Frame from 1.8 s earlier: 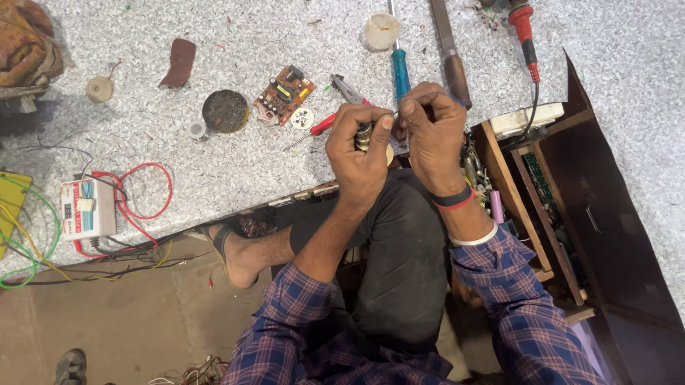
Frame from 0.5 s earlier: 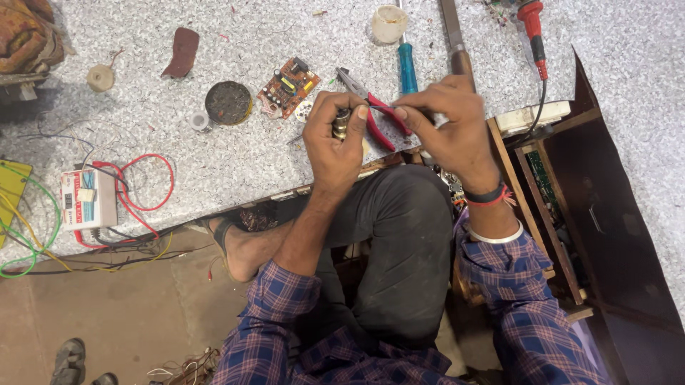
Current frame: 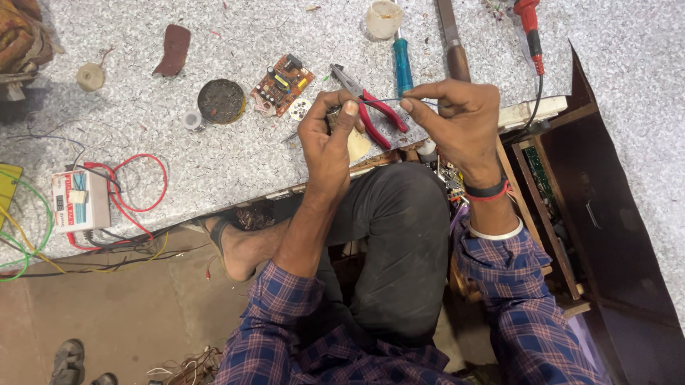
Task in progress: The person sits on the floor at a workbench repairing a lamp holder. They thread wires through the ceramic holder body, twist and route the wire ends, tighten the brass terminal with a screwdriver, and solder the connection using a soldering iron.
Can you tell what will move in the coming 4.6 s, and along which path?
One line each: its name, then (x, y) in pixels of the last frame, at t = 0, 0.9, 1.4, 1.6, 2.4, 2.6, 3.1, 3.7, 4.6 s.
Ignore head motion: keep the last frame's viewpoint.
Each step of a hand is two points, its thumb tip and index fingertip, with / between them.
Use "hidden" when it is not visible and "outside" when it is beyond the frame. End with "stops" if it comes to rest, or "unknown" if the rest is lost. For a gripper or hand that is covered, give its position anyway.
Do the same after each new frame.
cream lamp holder with metal cap: (348, 136) (349, 113) (351, 119) (347, 118) (339, 112) (341, 114) (348, 116) (352, 117) (360, 121)
thin blue wire: (390, 99) (406, 105) (365, 123) (358, 126) (348, 121) (350, 123) (357, 116) stops
left hand: (354, 104)/(356, 104) (320, 105)/(333, 86) (320, 110)/(329, 86) (315, 106)/(322, 81) (307, 105)/(308, 78) (309, 105)/(313, 78) (315, 107)/(322, 82) (320, 108)/(323, 82) (330, 112)/(333, 85)
right hand: (407, 103)/(412, 95) (418, 106)/(431, 102) (380, 127)/(372, 127) (377, 127)/(366, 131) (373, 138)/(360, 130) (375, 131)/(363, 126) (377, 120)/(366, 118) (383, 124)/(365, 118) (385, 121)/(367, 116)

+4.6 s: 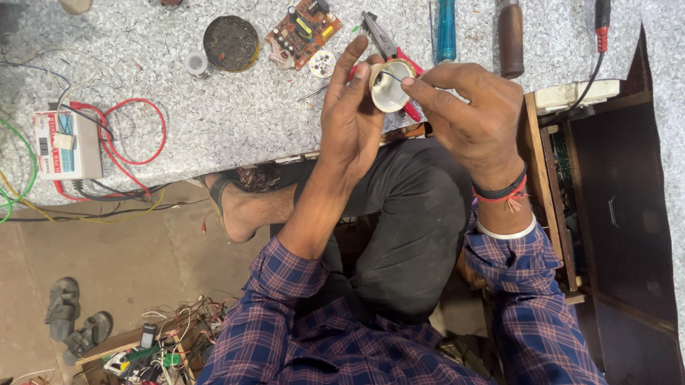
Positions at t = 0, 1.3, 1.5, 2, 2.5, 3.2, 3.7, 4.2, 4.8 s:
cream lamp holder with metal cap: (392, 86) (390, 90) (395, 88) (400, 82) (424, 83) (431, 84) (429, 82) (427, 83) (424, 82)
thin blue wire: (396, 78) (392, 92) (402, 76) (425, 40) (424, 41) (428, 44) (429, 43) stops
left hand: (360, 71)/(365, 40) (361, 70)/(364, 40) (373, 76)/(366, 39) (392, 86)/(358, 47) (411, 90)/(395, 72) (416, 97)/(412, 83) (409, 85)/(401, 57) (408, 87)/(415, 58) (400, 80)/(413, 57)
right hand: (423, 89)/(407, 82) (422, 109)/(403, 97) (421, 105)/(410, 98) (402, 94)/(403, 62) (410, 89)/(416, 64) (412, 91)/(422, 64) (415, 85)/(422, 62) (412, 83)/(420, 58) (412, 84)/(418, 53)

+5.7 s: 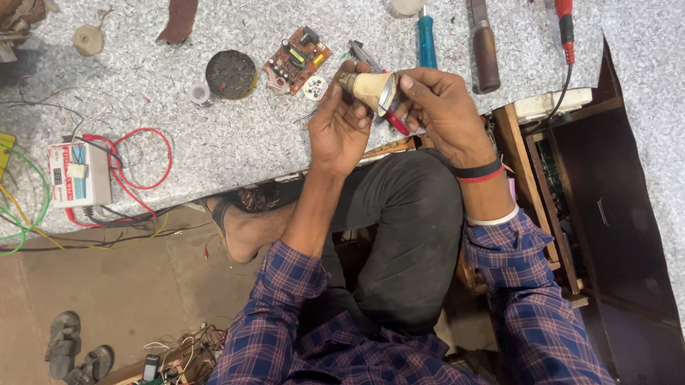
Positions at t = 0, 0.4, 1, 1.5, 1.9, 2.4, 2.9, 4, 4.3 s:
cream lamp holder with metal cap: (371, 90) (360, 91) (347, 100) (359, 102) (365, 109) (372, 113) (375, 114) (387, 120) (387, 120)
thin blue wire: (385, 106) (363, 104) (343, 114) (369, 104) (367, 107) (372, 111) (379, 121) (398, 109) (406, 109)
left hand: (333, 80)/(352, 56) (323, 84)/(339, 52) (318, 88)/(337, 55) (327, 90)/(346, 61) (334, 94)/(355, 67) (339, 101)/(362, 68) (343, 105)/(359, 74) (379, 111)/(398, 109) (369, 102)/(391, 102)
right hand: (406, 78)/(392, 78) (395, 105)/(399, 93) (382, 130)/(377, 112) (379, 125)/(375, 112) (379, 125)/(376, 117) (385, 128)/(388, 121) (392, 123)/(396, 110) (418, 119)/(410, 106) (415, 114)/(418, 99)

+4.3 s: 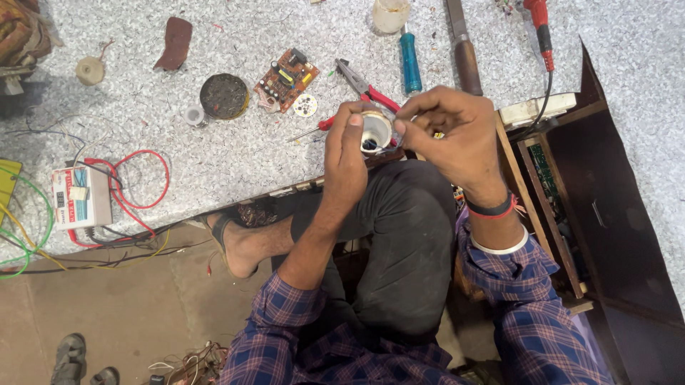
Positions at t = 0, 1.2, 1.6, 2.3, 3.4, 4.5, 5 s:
cream lamp holder with metal cap: (372, 133) (373, 135) (365, 133) (359, 131) (351, 134) (354, 142) (345, 140)
thin blue wire: (390, 121) (381, 113) (385, 111) (375, 143) (362, 134) (356, 139) (341, 149)
left hand: (354, 116)/(376, 114) (351, 120)/(355, 116) (343, 119)/(348, 116) (329, 121)/(339, 118) (330, 155)/(312, 110) (332, 168)/(311, 106) (321, 174)/(302, 105)
right hand: (397, 125)/(399, 111) (395, 118)/(392, 108) (404, 109)/(396, 100) (383, 115)/(381, 115) (381, 138)/(382, 129) (363, 149)/(368, 142) (361, 170)/(352, 155)

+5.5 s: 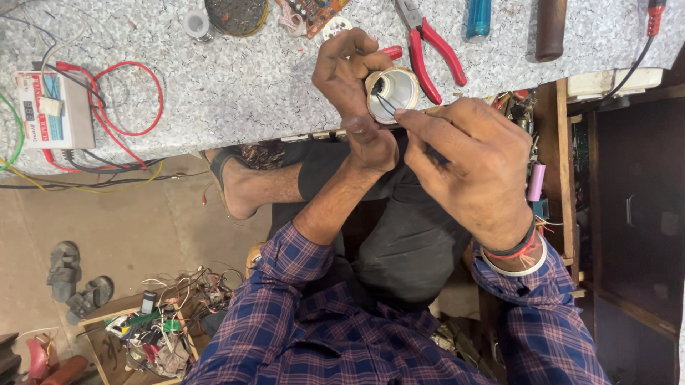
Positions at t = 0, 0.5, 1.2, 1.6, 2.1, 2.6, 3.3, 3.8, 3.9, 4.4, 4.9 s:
thin blue wire: (389, 106) (396, 100) (402, 88) (399, 93) (389, 102) (398, 92) (400, 88) (401, 86) (401, 86) (394, 92) (398, 76)
left hand: (355, 130)/(343, 38) (356, 127)/(345, 38) (354, 136)/(347, 43) (358, 133)/(350, 39) (354, 137)/(346, 40) (350, 136)/(352, 37) (349, 137)/(353, 37) (345, 146)/(356, 34) (344, 146)/(357, 34) (355, 144)/(361, 31) (373, 121)/(363, 15)
right hand: (413, 135)/(405, 113) (413, 127)/(410, 108) (415, 120)/(417, 104) (411, 126)/(410, 108) (406, 137)/(402, 114) (409, 129)/(409, 106) (412, 125)/(413, 102) (414, 120)/(414, 99) (416, 120)/(414, 99) (407, 124)/(402, 97) (412, 95)/(408, 73)

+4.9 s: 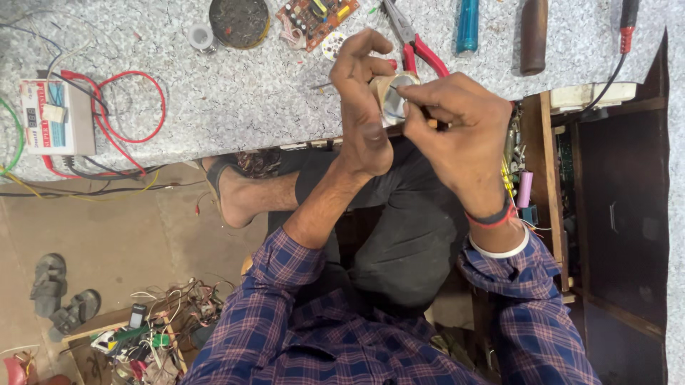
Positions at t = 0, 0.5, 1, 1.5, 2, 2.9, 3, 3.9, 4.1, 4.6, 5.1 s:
cream lamp holder with metal cap: (397, 97) (424, 60) (444, 58) (440, 63) (442, 69) (438, 72) (445, 69) (444, 77) (441, 77) (445, 75) (451, 61)
left hand: (373, 131)/(363, 33) (368, 66)/(381, 39) (393, 87)/(388, 59) (393, 86)/(392, 78) (399, 92)/(401, 73) (387, 90)/(386, 88) (383, 90)/(393, 77) (399, 101)/(406, 88) (398, 100)/(404, 87) (399, 96)/(404, 79) (419, 97)/(402, 64)
right hand: (409, 106)/(405, 86) (451, 66)/(448, 53) (471, 62)/(463, 51) (464, 61)/(445, 54) (465, 65)/(445, 58) (453, 71)/(445, 61) (460, 68)/(448, 55) (458, 73)/(444, 62) (456, 73)/(442, 62) (460, 70)/(444, 56) (470, 60)/(452, 48)

